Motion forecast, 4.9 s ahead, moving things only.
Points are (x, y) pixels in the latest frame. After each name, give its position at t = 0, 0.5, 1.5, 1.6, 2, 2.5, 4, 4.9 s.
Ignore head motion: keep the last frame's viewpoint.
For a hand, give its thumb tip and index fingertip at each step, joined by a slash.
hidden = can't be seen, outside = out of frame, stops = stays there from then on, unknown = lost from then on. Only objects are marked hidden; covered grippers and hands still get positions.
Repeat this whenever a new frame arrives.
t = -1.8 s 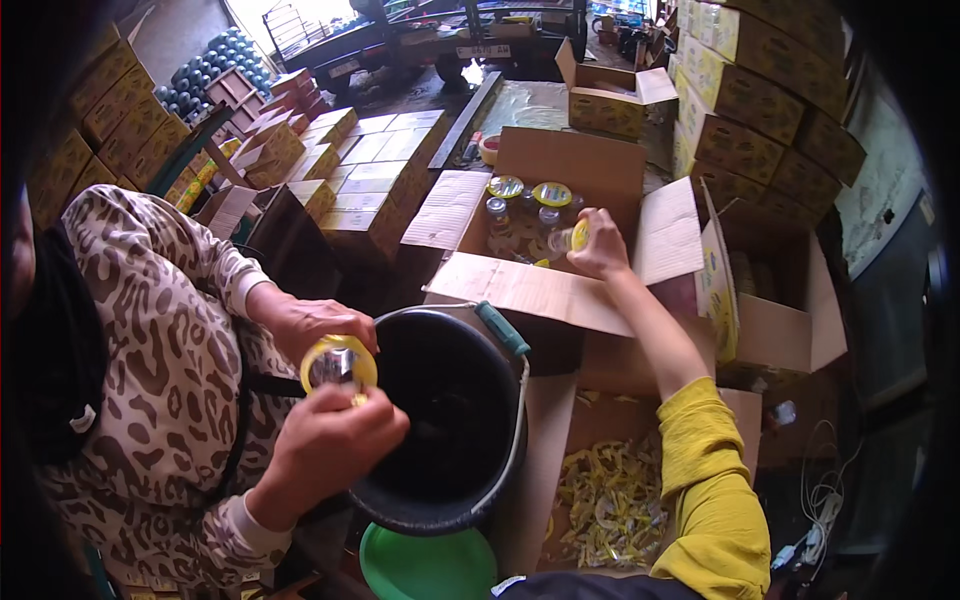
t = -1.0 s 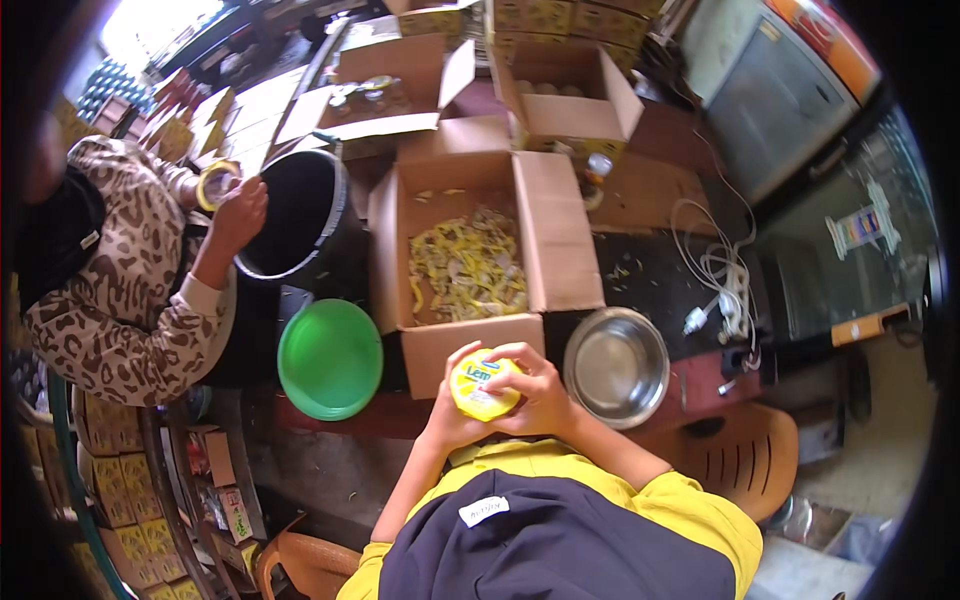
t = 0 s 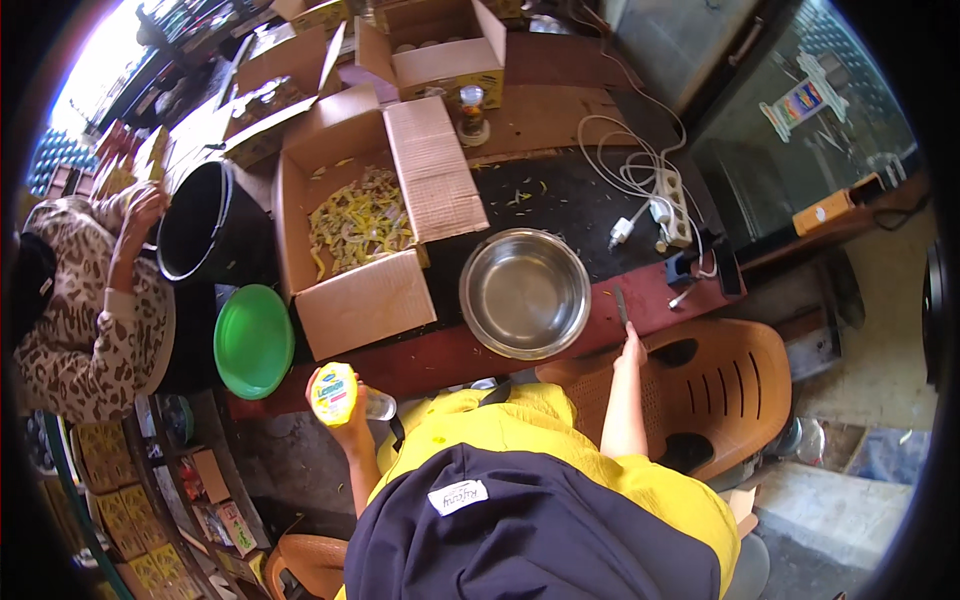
clear plastic drink cup with yellow lid: (346, 397) (344, 402) (290, 411) (287, 407) (274, 413) (262, 425) (243, 241) (262, 239)
small metal knife: (621, 309) (630, 315) (691, 299) (695, 293) (648, 266) (451, 236) (451, 213) (408, 206)
left hand: (365, 387)/(323, 370) (365, 393)/(330, 379) (276, 399)/(278, 393) (271, 396)/(274, 390) (257, 402)/(260, 393) (249, 415)/(249, 407) (256, 234)/(232, 215) (276, 232)/(256, 222)
right hand: (628, 322)/(625, 334) (633, 323)/(633, 332) (690, 309)/(683, 303) (690, 301)/(682, 296) (649, 268)/(639, 265) (464, 253)/(463, 247) (456, 231)/(459, 216) (426, 233)/(425, 217)

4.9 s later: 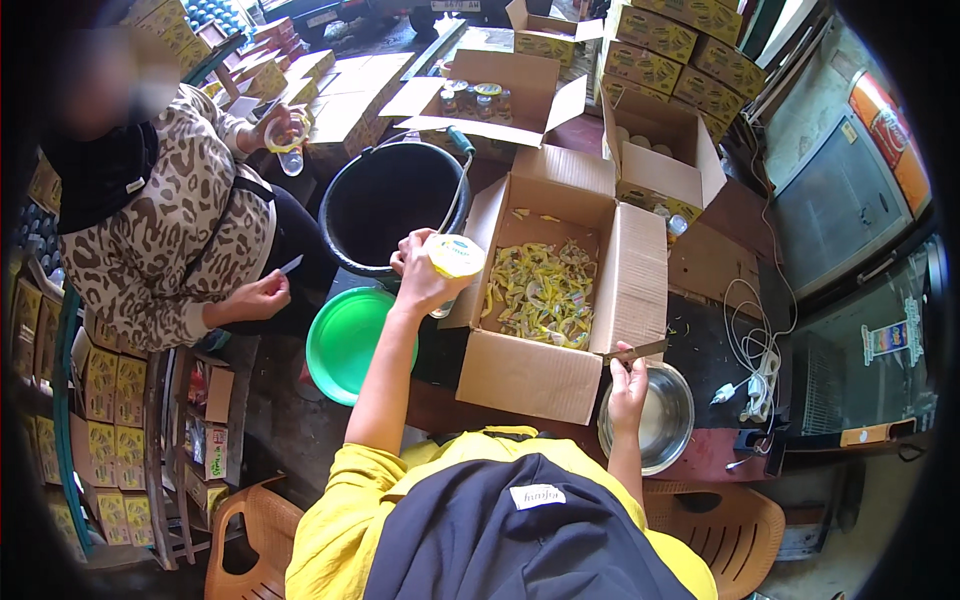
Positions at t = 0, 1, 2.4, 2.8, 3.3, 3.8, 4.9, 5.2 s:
clear plastic drink cup with yellow lid: (450, 268) (415, 228) (406, 221) (399, 219) (389, 217) (396, 218) (355, 257) (344, 266)
small metal knife: (636, 352) (433, 206) (418, 210) (437, 204) (417, 200) (403, 207) (363, 261) (371, 289)
black bucket with handle: (394, 208) (340, 237) stops
left hand: (471, 273)/(448, 245) (438, 230)/(407, 202) (429, 233)/(413, 202) (425, 231)/(405, 200) (408, 226)/(378, 200) (417, 224)/(377, 207) (378, 263)/(339, 244) (364, 271)/(326, 251)
right hand: (616, 361)/(619, 345) (459, 217)/(449, 198) (453, 218)/(434, 211) (474, 210)/(455, 203) (435, 215)/(429, 199) (418, 220)/(411, 207) (394, 274)/(376, 263) (402, 306)/(389, 295)

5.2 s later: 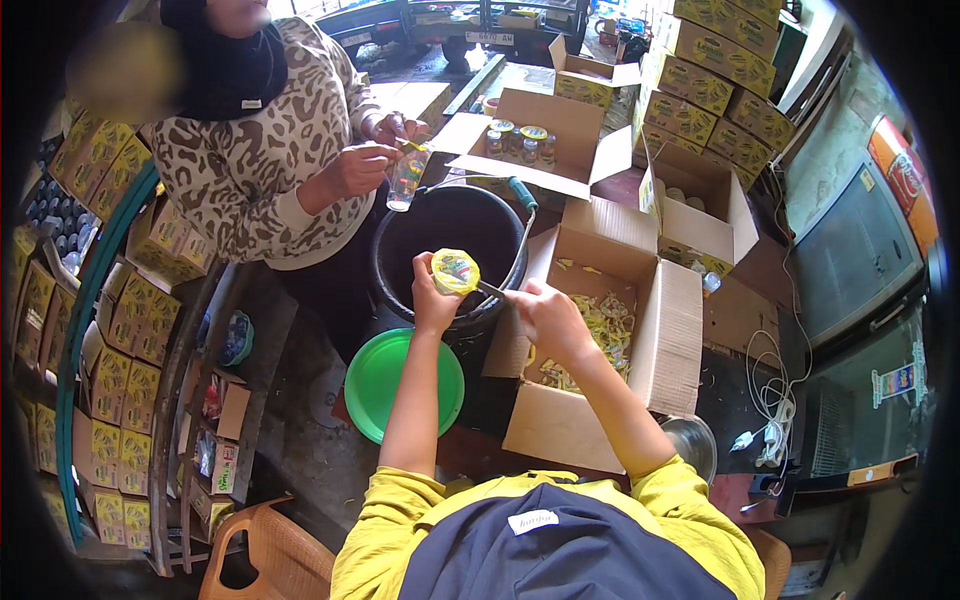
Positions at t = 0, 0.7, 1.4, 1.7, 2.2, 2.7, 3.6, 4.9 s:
clear plastic drink cup with yellow lid: (454, 274) (413, 271) (399, 234) (414, 250) (442, 280) (438, 279) (438, 283) (498, 280)
small metal knife: (494, 291) (642, 399) (701, 388) (712, 401) (739, 439) (739, 433) (711, 403) (674, 403)
left hand: (475, 282)/(438, 258) (449, 265)/(451, 252) (432, 245)/(432, 225) (435, 262)/(441, 229) (443, 298)/(428, 280) (440, 293)/(430, 269) (441, 292)/(431, 280) (490, 255)/(505, 247)
right hand: (524, 310)/(510, 299) (651, 424)/(652, 408) (702, 417)/(707, 400) (711, 434)/(715, 418) (729, 475)/(734, 457) (729, 465)/(726, 440) (702, 431)/(708, 421) (662, 421)/(674, 408)

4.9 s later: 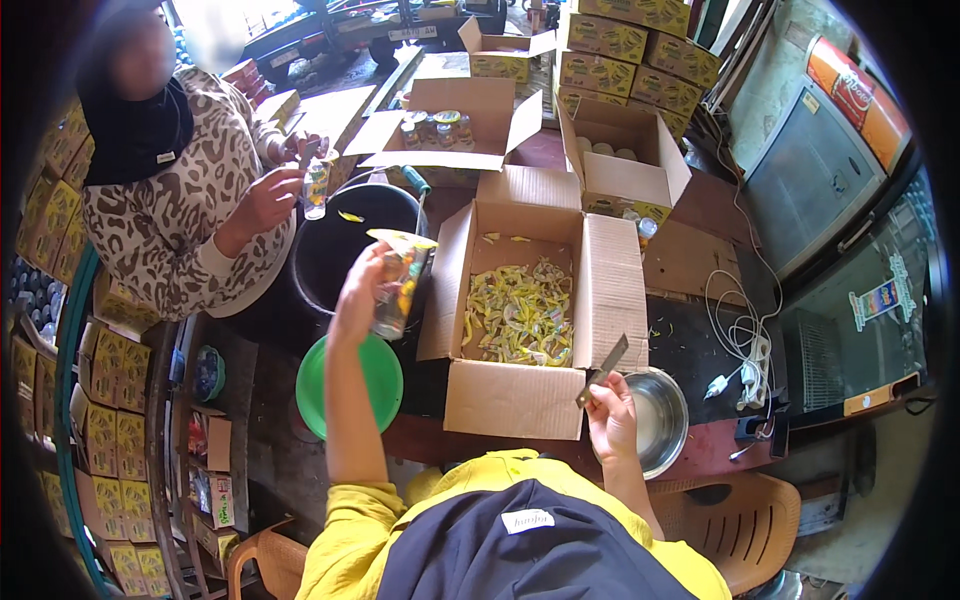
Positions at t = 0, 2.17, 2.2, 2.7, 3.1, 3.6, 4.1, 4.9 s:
clear plastic drink cup with yellow lid: (396, 279) (507, 324) (507, 324) (511, 317) (513, 314) (521, 317) (521, 343) (539, 316)
small metal knife: (605, 369) (529, 319) (529, 318) (536, 314) (533, 310) (540, 313) (544, 319) (559, 310)
left hand: (380, 258)/(399, 245) (508, 351)/(489, 299) (508, 352)/(489, 299) (514, 347)/(500, 293) (520, 343)/(507, 298) (529, 347)/(519, 297) (521, 379)/(535, 329) (535, 349)/(537, 293)
right hand: (595, 390)/(606, 374) (560, 330)/(556, 322) (560, 330)/(556, 322) (562, 324)/(559, 304) (563, 319)/(558, 295) (578, 313)/(565, 287) (575, 322)/(570, 301) (593, 316)/(581, 294)

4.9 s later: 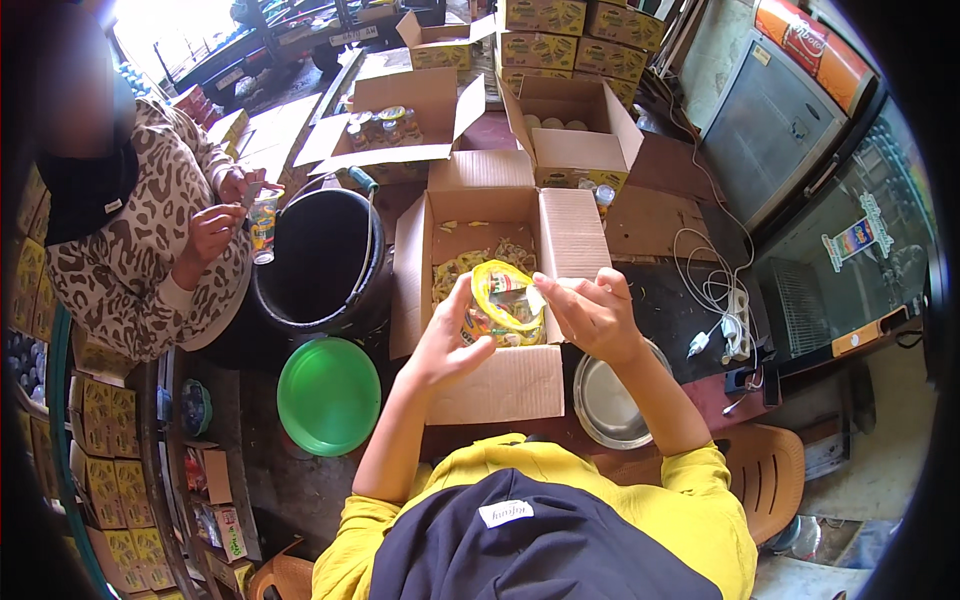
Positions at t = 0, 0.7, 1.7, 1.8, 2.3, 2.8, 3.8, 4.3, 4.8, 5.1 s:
clear plastic drink cup with yellow lid: (499, 306) (511, 322) (505, 335) (505, 329) (509, 323) (493, 318) (442, 265) (458, 282) (444, 276) (437, 251)
small metal knife: (518, 297) (540, 306) (533, 306) (531, 305) (524, 298) (516, 275) (516, 274) (484, 269) (521, 254) (518, 248)
left hand: (500, 341)/(494, 283) (526, 360)/(523, 307) (495, 361)/(505, 299) (510, 361)/(506, 300) (525, 360)/(528, 306) (487, 354)/(525, 341) (457, 296)/(448, 243) (454, 303)/(449, 259) (455, 302)/(437, 262) (450, 284)/(425, 238)
right hand: (556, 299)/(538, 277) (555, 313)/(548, 291) (560, 318)/(553, 298) (555, 318)/(546, 297) (551, 301)/(540, 281) (531, 287)/(522, 267) (548, 282)/(524, 228) (498, 290)/(479, 241) (541, 266)/(535, 222) (522, 272)/(523, 252)

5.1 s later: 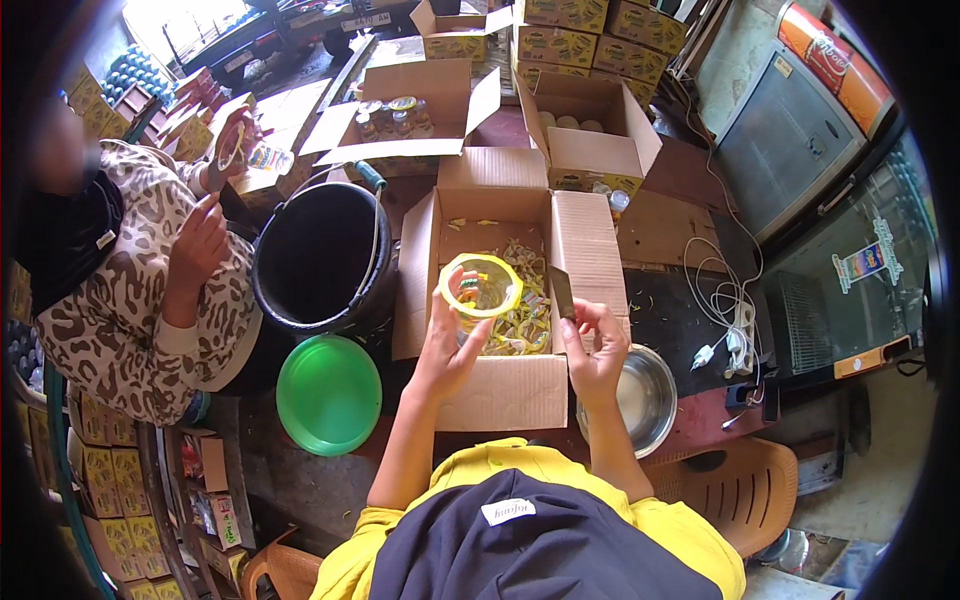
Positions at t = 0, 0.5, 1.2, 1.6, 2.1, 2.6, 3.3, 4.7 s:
clear plastic drink cup with yellow lid: (477, 292) (475, 310) (479, 320) (477, 317) (474, 314) (480, 321) (468, 313) (487, 322)
small metal knife: (564, 297) (537, 308) (536, 317) (532, 309) (525, 297) (532, 297) (521, 307) (539, 287)
left hand: (491, 328)/(465, 277) (506, 336)/(459, 290) (513, 345)/(466, 291) (512, 342)/(467, 292) (507, 342)/(457, 291) (507, 353)/(463, 293) (499, 349)/(466, 285) (498, 353)/(487, 290)
right hand: (566, 322)/(570, 303) (532, 331)/(541, 326) (530, 335)/(540, 336) (523, 328)/(533, 330) (520, 320)/(527, 318) (527, 319)/(534, 310) (517, 327)/(525, 328) (529, 316)/(541, 311)

